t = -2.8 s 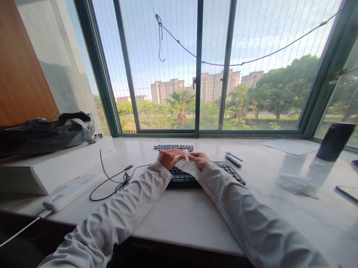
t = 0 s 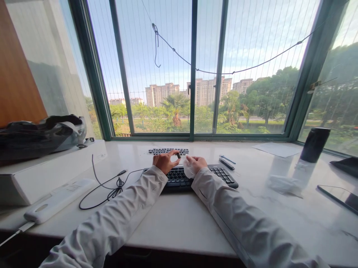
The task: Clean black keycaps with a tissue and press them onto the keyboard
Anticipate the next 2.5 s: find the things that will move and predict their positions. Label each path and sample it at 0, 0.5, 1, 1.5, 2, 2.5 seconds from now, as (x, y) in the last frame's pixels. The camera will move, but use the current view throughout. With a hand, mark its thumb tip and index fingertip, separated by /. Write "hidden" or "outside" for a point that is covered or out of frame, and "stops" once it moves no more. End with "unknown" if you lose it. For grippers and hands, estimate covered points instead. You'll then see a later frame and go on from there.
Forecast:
black keycap: (178, 156) (180, 157) (180, 162) (174, 161) (147, 178) (143, 179)
left hand: (180, 159)/(179, 151) (181, 161)/(179, 155) (181, 164)/(180, 160) (174, 163)/(172, 159) (149, 174)/(146, 174) (145, 175)/(143, 175)

